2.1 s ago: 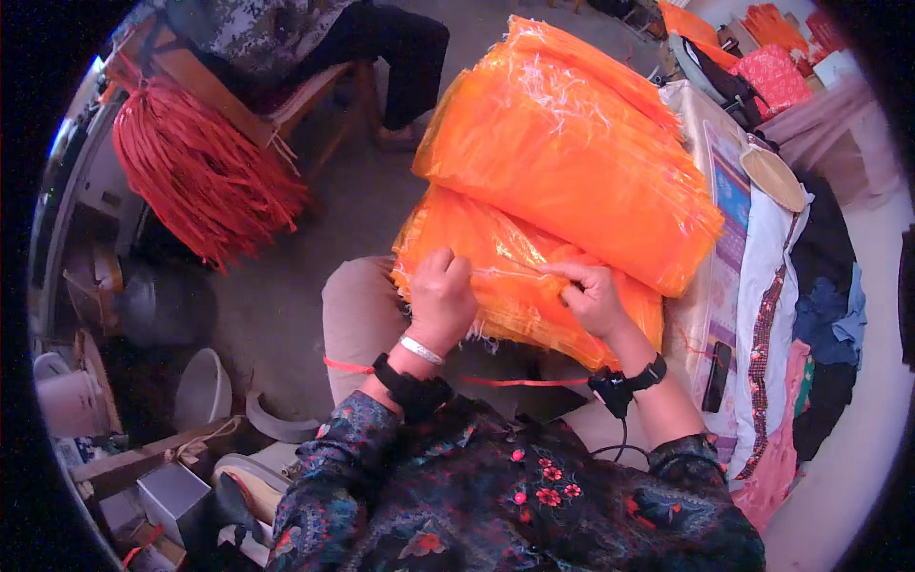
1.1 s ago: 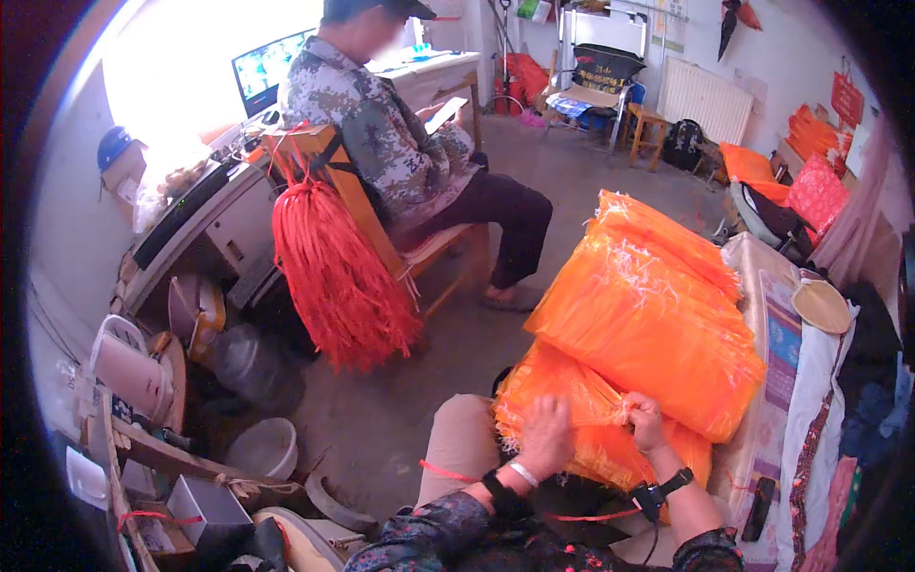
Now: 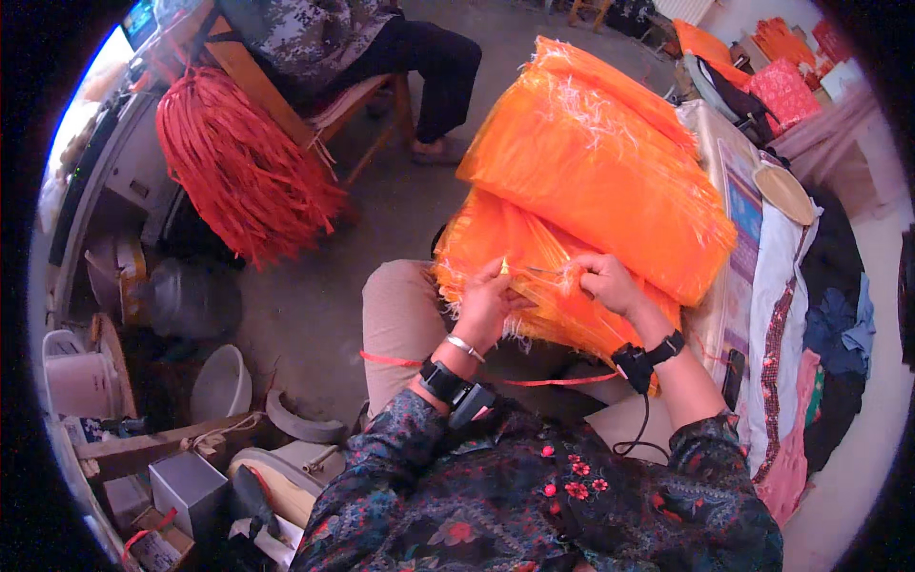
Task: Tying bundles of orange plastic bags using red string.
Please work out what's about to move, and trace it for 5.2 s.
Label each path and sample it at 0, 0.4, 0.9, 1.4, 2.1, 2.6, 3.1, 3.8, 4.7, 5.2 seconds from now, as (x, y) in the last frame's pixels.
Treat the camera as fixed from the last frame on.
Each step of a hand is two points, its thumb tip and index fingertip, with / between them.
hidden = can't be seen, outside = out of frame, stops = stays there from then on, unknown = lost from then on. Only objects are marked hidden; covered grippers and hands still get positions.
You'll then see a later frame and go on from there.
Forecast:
orange mesh bag: (540, 269) (547, 270) (566, 265) (558, 270) (573, 271) (572, 263) (574, 248) (569, 254) (562, 279) (562, 275)
red plastic string: (550, 382) (551, 384) (562, 380) (552, 375) (574, 371) (566, 367) (565, 369) (579, 366) (593, 360) (573, 379)
left hand: (511, 275)/(519, 256) (548, 281)/(554, 282) (547, 284)/(543, 269) (547, 278)/(547, 263) (541, 269)/(541, 262) (574, 253)/(573, 246) (577, 279)/(574, 279) (559, 254)/(561, 254) (580, 263)/(584, 261) (577, 265)/(580, 260)
right hand: (581, 278)/(565, 279) (581, 281)/(554, 265) (608, 247)/(582, 241) (600, 266)/(576, 265) (609, 238)/(590, 241) (604, 261)/(571, 253) (614, 235)/(589, 233) (617, 238)/(595, 238) (592, 234)/(566, 231) (611, 241)/(609, 246)

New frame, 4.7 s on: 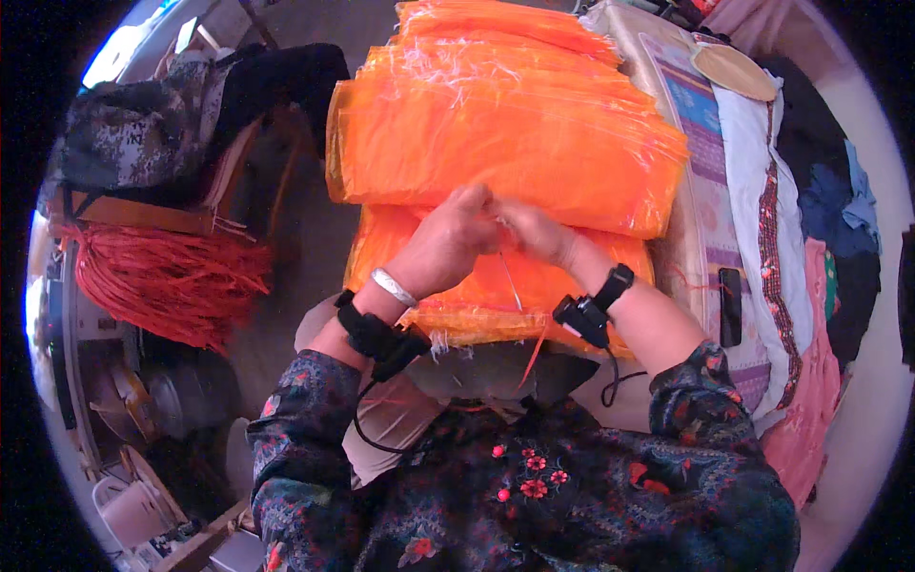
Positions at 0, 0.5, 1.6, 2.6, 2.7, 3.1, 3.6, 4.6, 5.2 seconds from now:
red plastic string: (538, 347) (527, 369) (516, 303) (505, 325) (506, 324) (517, 373) (513, 400) (536, 335) (538, 344)
long metal needle: hidden hidden (568, 345) (584, 276) (567, 285) (561, 296) (553, 310) (613, 265) hidden
left hand: (486, 245)/(489, 241) (487, 244)/(488, 238) (481, 285)/(506, 267) (559, 349)/(547, 374) (549, 355)/(542, 377) (523, 280)/(533, 301) (530, 328)/(542, 328) (511, 362)/(518, 372) (535, 374)/(538, 375)
right hand: (492, 203)/(467, 207) (515, 205)/(521, 207) (576, 315)/(553, 324) (558, 295)/(563, 299) (544, 306)/(551, 308) (527, 394)/(526, 390) (528, 328)/(530, 319) (577, 267)/(575, 266) (566, 318)/(565, 308)

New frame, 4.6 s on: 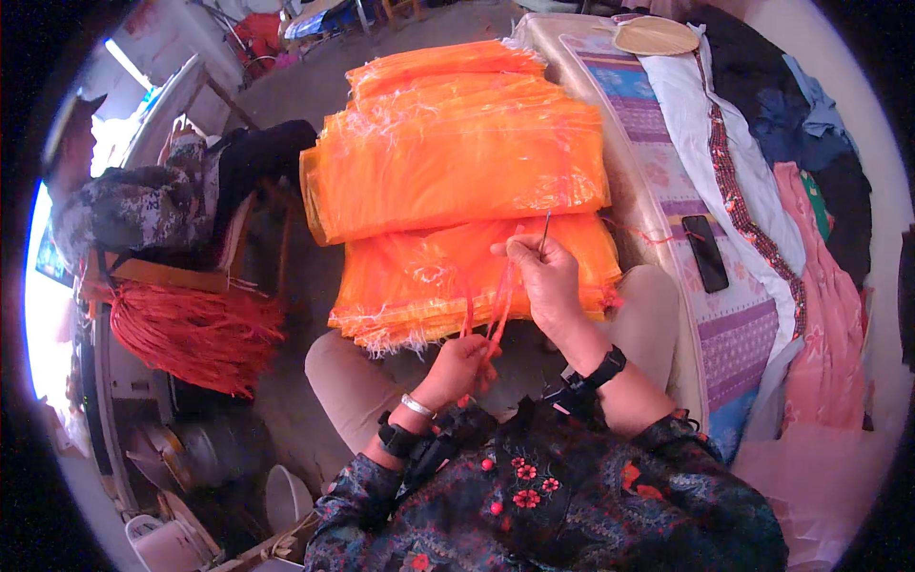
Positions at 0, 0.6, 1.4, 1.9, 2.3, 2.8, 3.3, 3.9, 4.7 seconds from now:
red plastic string: (497, 315) (486, 314) (472, 314) (474, 322) (475, 320) (473, 370) (483, 328) (472, 327) (518, 342)
long metal needle: (545, 233) hidden hidden hidden hidden (490, 299) (489, 300) (488, 302) hidden
left hand: (485, 347)/(496, 357) (498, 346)/(505, 349) (491, 353)/(488, 368) (477, 341)/(472, 340) (462, 334)/(451, 308) (463, 321)/(464, 315) (483, 329)/(484, 325) (470, 331)/(473, 321) (413, 264)/(425, 268)
right hand: (512, 244)/(511, 244) (501, 283)/(500, 276) (489, 337)/(490, 333) (475, 319)/(479, 321) (485, 301)/(483, 309) (470, 320)/(475, 329) (483, 313)/(491, 324) (474, 315)/(479, 324) (518, 228)/(528, 217)

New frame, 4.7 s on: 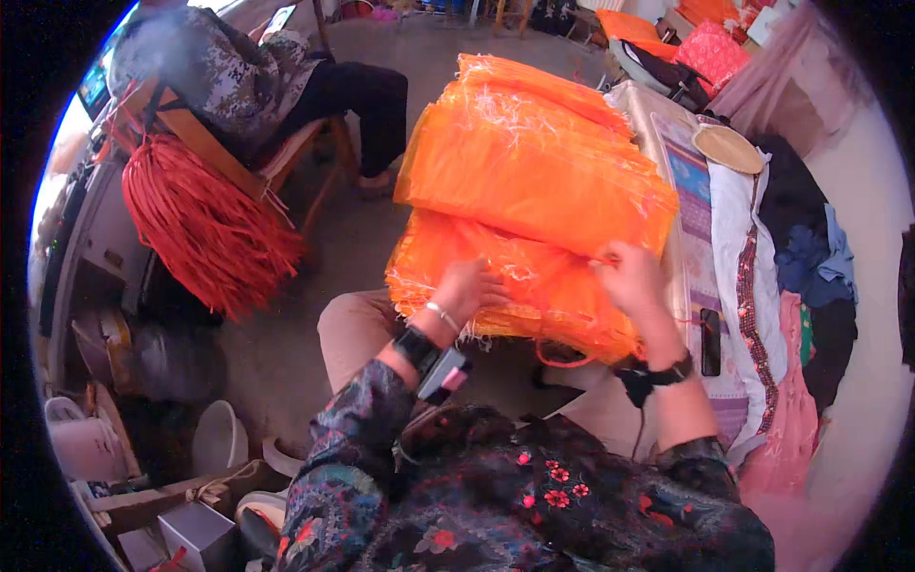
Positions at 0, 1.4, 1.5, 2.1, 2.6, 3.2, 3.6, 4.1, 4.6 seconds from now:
orange mesh bag: (522, 275) (504, 262) (507, 263) (503, 260) (520, 268) (513, 273) (508, 264) (515, 248) (513, 254)
red plastic string: (558, 360) (342, 238) (344, 235) (381, 270) hidden hidden hidden hidden hidden
long metal needle: hidden (596, 222) (598, 222) (539, 264) hidden hidden hidden hidden hidden
left hand: (480, 256)/(490, 264) (298, 266)/(302, 263) (300, 263)/(304, 261) (471, 283)/(455, 264) (391, 258)/(389, 264) (390, 291)/(394, 275) (400, 268)/(404, 270) (396, 218)/(415, 230) (401, 262)/(410, 256)
right hand: (595, 263)/(604, 258) (573, 237)/(570, 235) (578, 240)/(575, 236) (526, 269)/(542, 263) (662, 306)/(666, 305) (636, 345)/(633, 339) (573, 320)/(579, 293) (581, 305)/(580, 288) (587, 290)/(585, 275)

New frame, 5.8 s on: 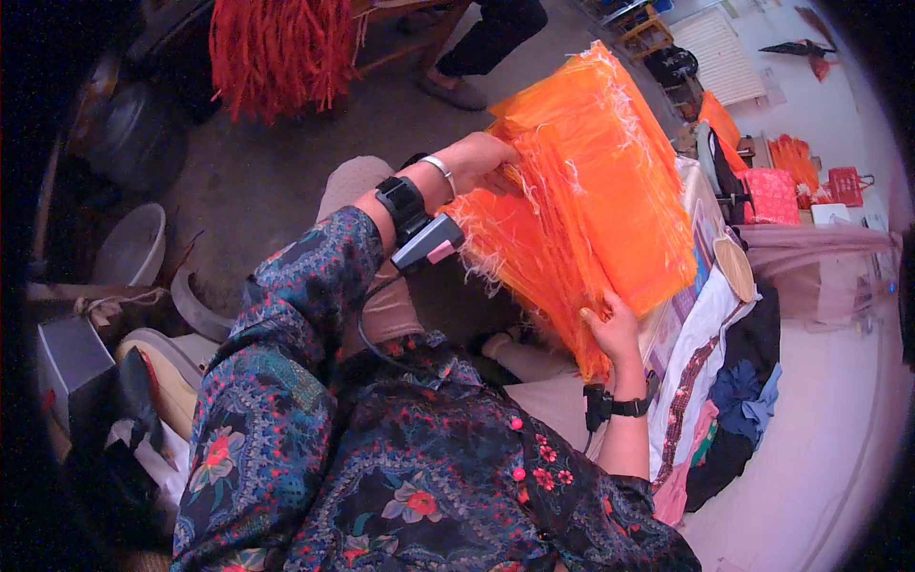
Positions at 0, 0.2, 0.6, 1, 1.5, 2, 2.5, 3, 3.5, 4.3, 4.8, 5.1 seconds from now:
orange mesh bag: (560, 222) (561, 218) (532, 230) (535, 242) (526, 247) stops
red plastic string: hidden hidden hidden hidden hidden outside (343, 81) (338, 168) (443, 152) (469, 240) (499, 194) (471, 194)
long metal needle: hidden hidden (524, 237) (539, 258) (557, 284) (554, 304) (512, 302) (503, 311) (561, 278) (581, 321) (587, 335) (584, 328)
left hand: (520, 155)/(522, 164) (520, 154)/(525, 163) (466, 182)/(474, 186) (448, 196)/(454, 202) (334, 19)/(335, 22) outside (358, 109)/(349, 118) (341, 137)/(331, 156) (495, 252)/(496, 267) (550, 304)/(545, 319) (482, 219)/(491, 217) (530, 284)/(527, 290)
right hand: (585, 312)/(595, 293) (582, 280)/(609, 256) (533, 245)/(540, 227) (522, 258)/(546, 229) (540, 286)/(544, 270) (538, 309)/(533, 301) (507, 321)/(500, 314) (497, 325)/(488, 322) (533, 283)/(534, 285) (516, 348)/(522, 338) (574, 327)/(573, 325) (597, 327)/(592, 321)

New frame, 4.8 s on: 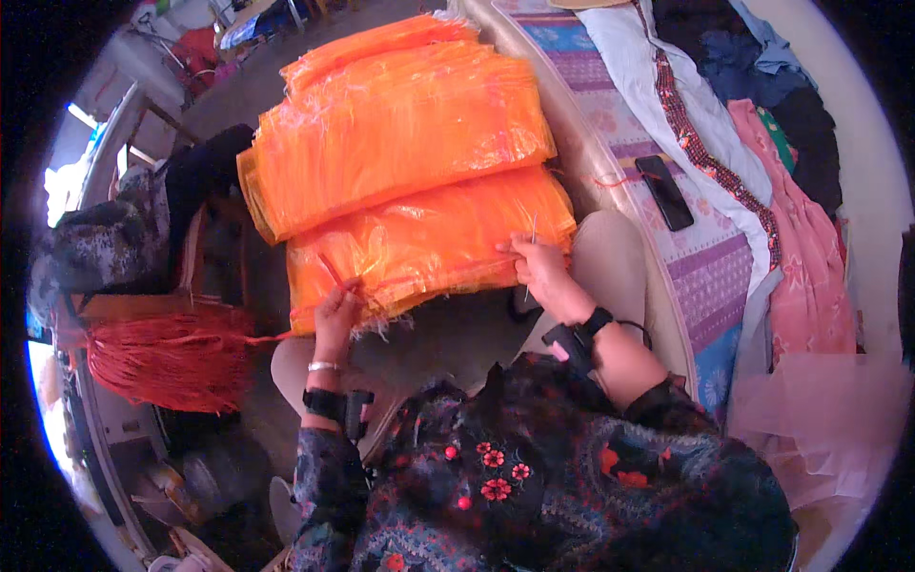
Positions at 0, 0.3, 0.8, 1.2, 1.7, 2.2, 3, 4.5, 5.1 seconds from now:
red plastic string: (332, 275) (291, 334) (308, 374) (301, 381) (301, 381) (304, 376) (299, 382) (258, 343) (594, 181)
long metal needle: (533, 229) (506, 242) (441, 274) (444, 253) (419, 288) (423, 291) (424, 291) hidden (686, 171)
left hand: (353, 292)/(359, 279) (405, 297)/(413, 300) (438, 300)/(448, 295) (383, 303)/(397, 304) (404, 292)/(419, 302) (404, 292)/(419, 296) (403, 300)/(420, 301) (339, 255)/(348, 253) (384, 151)/(383, 144)
right hand: (514, 240)/(512, 239) (494, 241)/(487, 241) (428, 289)/(426, 288) (446, 252)/(437, 260) (426, 310)/(415, 314) (436, 310)/(421, 309) (445, 306)/(429, 305) (585, 201)/(582, 205) (676, 190)/(667, 180)

